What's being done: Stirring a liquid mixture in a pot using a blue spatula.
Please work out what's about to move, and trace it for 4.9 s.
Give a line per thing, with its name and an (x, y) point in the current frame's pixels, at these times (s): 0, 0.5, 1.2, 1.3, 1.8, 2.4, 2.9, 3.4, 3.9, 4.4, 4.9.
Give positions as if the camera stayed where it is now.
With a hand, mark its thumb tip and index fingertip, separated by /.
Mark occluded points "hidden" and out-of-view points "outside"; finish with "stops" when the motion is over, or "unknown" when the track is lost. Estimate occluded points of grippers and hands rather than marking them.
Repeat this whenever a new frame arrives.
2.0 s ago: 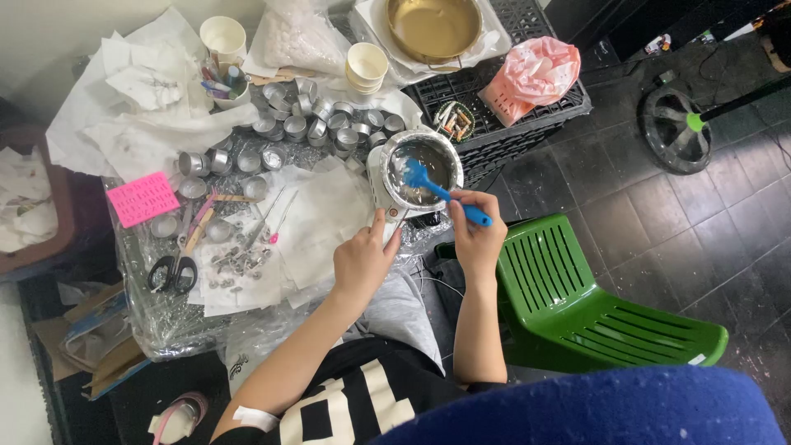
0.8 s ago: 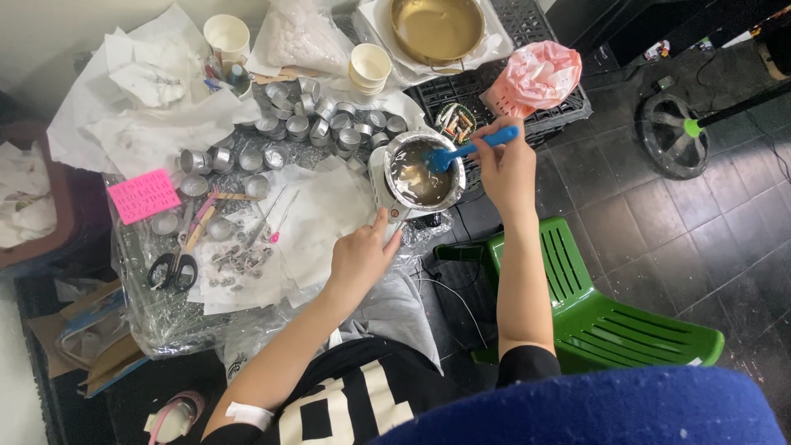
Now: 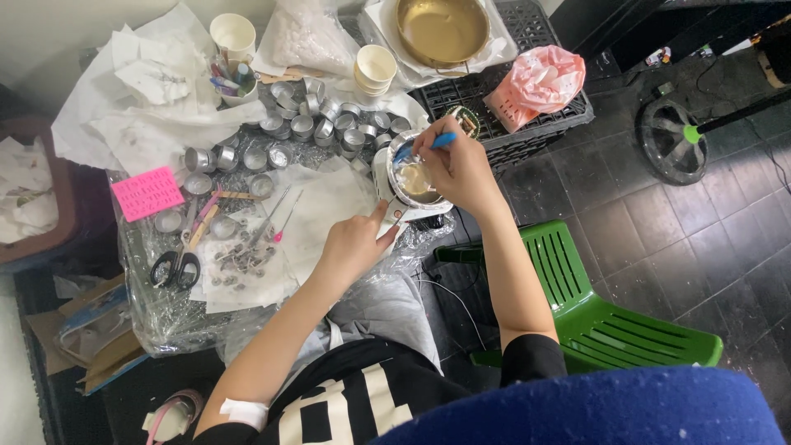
blue spatula: (424, 147) (431, 173) (461, 189) (468, 183) (469, 159) (473, 152) (471, 141) (479, 153) (477, 176) (463, 184) (466, 172)
left hand: (396, 230)/(383, 202) (397, 226)/(381, 199) (394, 224)/(378, 199) (395, 224)/(378, 199) (397, 224)/(380, 199) (394, 224)/(378, 199) (396, 218)/(376, 214) (396, 215)/(375, 215) (397, 215)/(374, 215) (398, 213)/(376, 216) (402, 225)/(383, 216)
right hand: (424, 151)/(431, 144) (434, 169)/(449, 162) (472, 171)/(468, 192) (476, 166)/(473, 188) (474, 154)/(470, 153) (473, 159)/(481, 145) (470, 136)/(472, 133) (483, 140)/(486, 143) (478, 158)/(480, 163) (459, 159)/(462, 176) (478, 158)/(479, 163)

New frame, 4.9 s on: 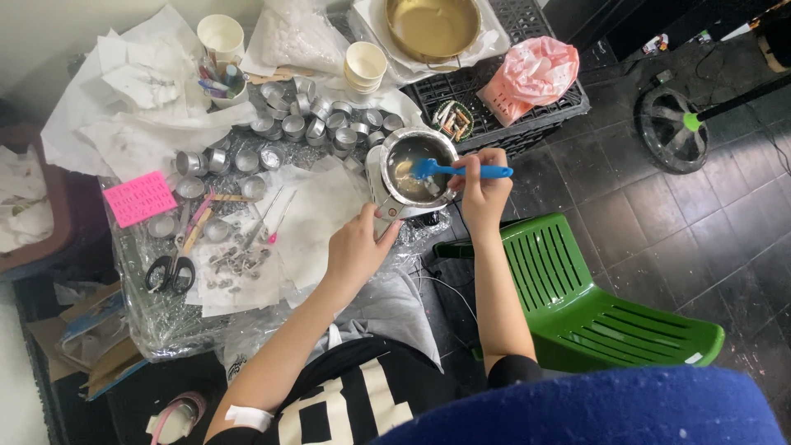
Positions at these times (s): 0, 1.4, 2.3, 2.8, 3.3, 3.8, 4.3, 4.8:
blue spatula: (461, 171) (453, 191) (463, 192) (445, 182) (461, 181) (460, 189) (447, 189) (447, 178)
right hand: (473, 157)/(474, 161) (476, 184)/(463, 188) (483, 183)/(469, 193) (464, 182)/(450, 187) (481, 175)/(467, 184) (478, 176)/(465, 189) (466, 182)/(454, 194) (461, 175)/(448, 183)

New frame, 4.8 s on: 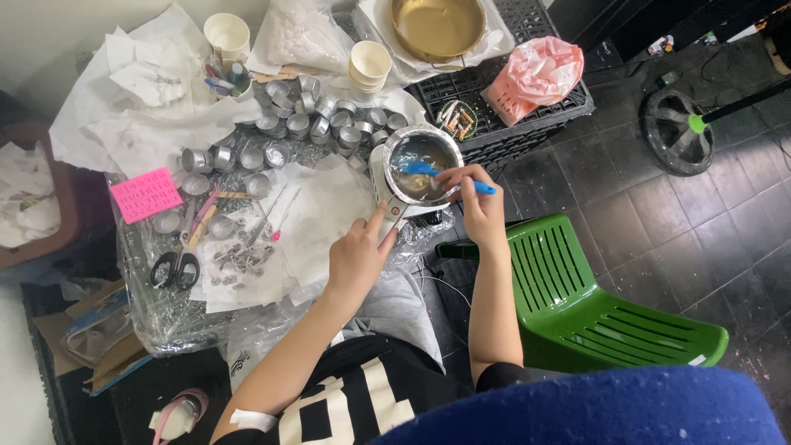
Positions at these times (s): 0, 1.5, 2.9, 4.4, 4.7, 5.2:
blue spatula: (450, 178) (459, 183) (462, 181) (450, 158) (441, 159) (425, 181)
right hand: (464, 175)/(451, 183) (500, 167)/(482, 174) (493, 167)/(479, 174) (482, 147)/(469, 152) (460, 152)/(452, 153) (438, 183)/(426, 182)

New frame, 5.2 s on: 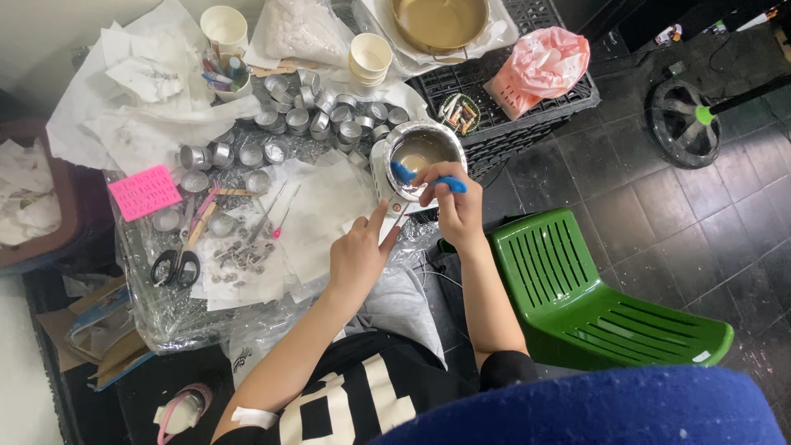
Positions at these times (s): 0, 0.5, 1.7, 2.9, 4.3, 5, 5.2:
blue spatula: (428, 178) (444, 183) (456, 159) (448, 158) (445, 152) (446, 164) (452, 160)
right hand: (440, 181)/(429, 179) (471, 182)/(453, 182) (481, 149)/(470, 152) (464, 144)/(452, 150) (462, 137)/(459, 142) (464, 150)/(458, 154) (473, 147)/(466, 151)

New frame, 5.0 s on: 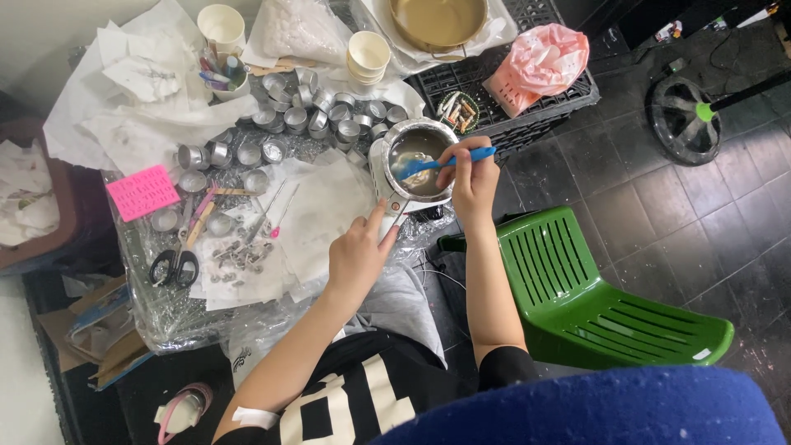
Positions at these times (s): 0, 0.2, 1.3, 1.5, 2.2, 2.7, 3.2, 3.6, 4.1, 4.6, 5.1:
blue spatula: (446, 162) (452, 158) (472, 158) (456, 156) (451, 154) (451, 162) (456, 173) (459, 150) (455, 173) (453, 164) (460, 149)
right hand: (464, 148)/(458, 152) (473, 145)/(466, 148) (494, 142)/(488, 145) (475, 149)/(473, 141) (475, 152)/(471, 142) (473, 163)/(468, 152) (477, 164)/(471, 155) (478, 153)/(476, 141) (473, 169)/(468, 160) (473, 161)/(468, 151) (481, 154)/(478, 143)

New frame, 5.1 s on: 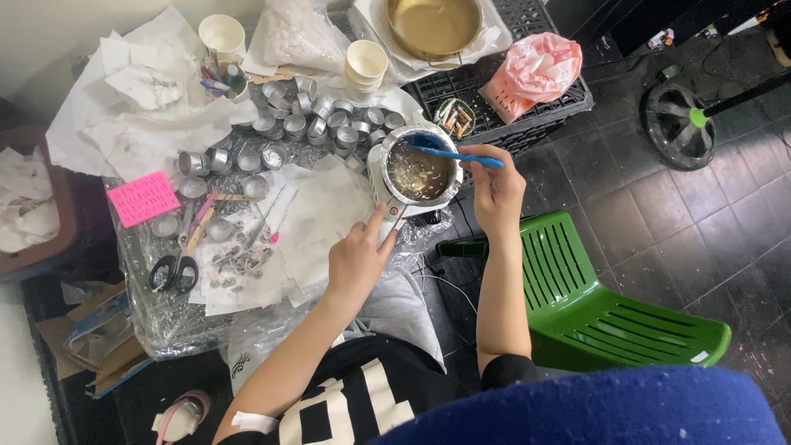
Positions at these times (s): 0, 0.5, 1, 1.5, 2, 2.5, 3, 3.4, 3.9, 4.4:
blue spatula: (455, 155) (452, 178) (453, 174) (453, 165) (456, 180) (457, 155) (449, 181) (460, 184) (452, 157) (450, 176)
right hand: (476, 159)/(473, 149) (469, 173)/(463, 166) (475, 169)/(471, 161) (470, 168)/(466, 158) (477, 170)/(472, 165) (479, 162)/(478, 151) (471, 173)/(468, 174) (478, 168)/(473, 172) (474, 162)/(474, 159) (471, 170)/(469, 168)

